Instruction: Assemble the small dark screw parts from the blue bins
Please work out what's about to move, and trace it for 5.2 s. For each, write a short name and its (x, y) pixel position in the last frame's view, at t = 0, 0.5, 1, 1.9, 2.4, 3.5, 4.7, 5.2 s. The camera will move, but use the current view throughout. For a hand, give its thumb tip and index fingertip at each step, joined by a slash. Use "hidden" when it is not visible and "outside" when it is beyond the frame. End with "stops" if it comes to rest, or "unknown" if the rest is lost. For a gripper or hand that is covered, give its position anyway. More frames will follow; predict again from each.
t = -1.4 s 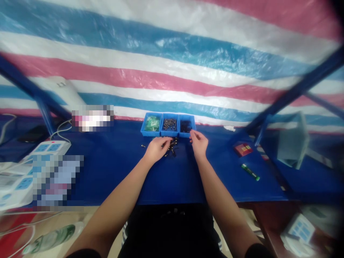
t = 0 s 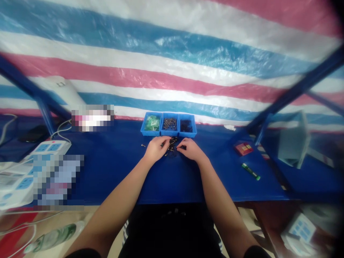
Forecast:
small dark screw part: (177, 149) (173, 144) (172, 141) stops
right hand: (179, 150)/(177, 149) (175, 145)/(174, 145) (175, 143)/(174, 140) stops

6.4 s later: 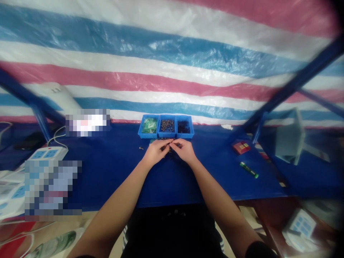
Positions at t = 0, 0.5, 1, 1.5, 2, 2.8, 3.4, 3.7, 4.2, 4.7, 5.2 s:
small dark screw part: (170, 143) (171, 141) (171, 140) (172, 141) (172, 141) (177, 137) (177, 139) (179, 136) (182, 133) hidden hidden
right hand: (172, 145)/(171, 144) (174, 142)/(172, 142) (175, 141)/(174, 142) (174, 142)/(173, 142) (174, 142)/(173, 140) (178, 139)/(177, 137) (178, 139)/(178, 139) (181, 137)/(181, 135) (184, 134)/(184, 132) (183, 135)/(183, 133) (176, 148)/(174, 145)

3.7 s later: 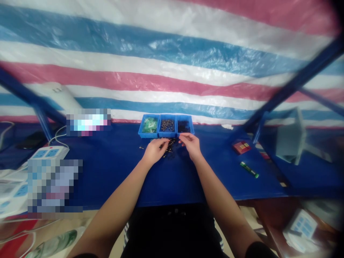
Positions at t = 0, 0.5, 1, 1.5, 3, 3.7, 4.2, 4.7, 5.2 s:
small dark screw part: hidden hidden hidden hidden (179, 142) (180, 142) (170, 143) stops
right hand: (181, 136)/(181, 135) (184, 134)/(184, 132) (183, 135)/(183, 132) (176, 147)/(174, 145) (180, 144)/(178, 143) (182, 143)/(179, 143) (174, 143)/(172, 144) (173, 143)/(172, 144) (173, 142)/(172, 141)

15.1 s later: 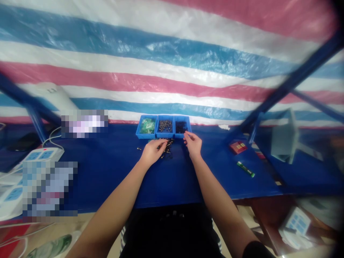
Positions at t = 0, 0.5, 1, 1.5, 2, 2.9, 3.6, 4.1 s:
right hand: (186, 134)/(186, 132) (174, 144)/(173, 144) (173, 145)/(174, 145) (175, 143)/(174, 144) (171, 142)/(171, 144) stops

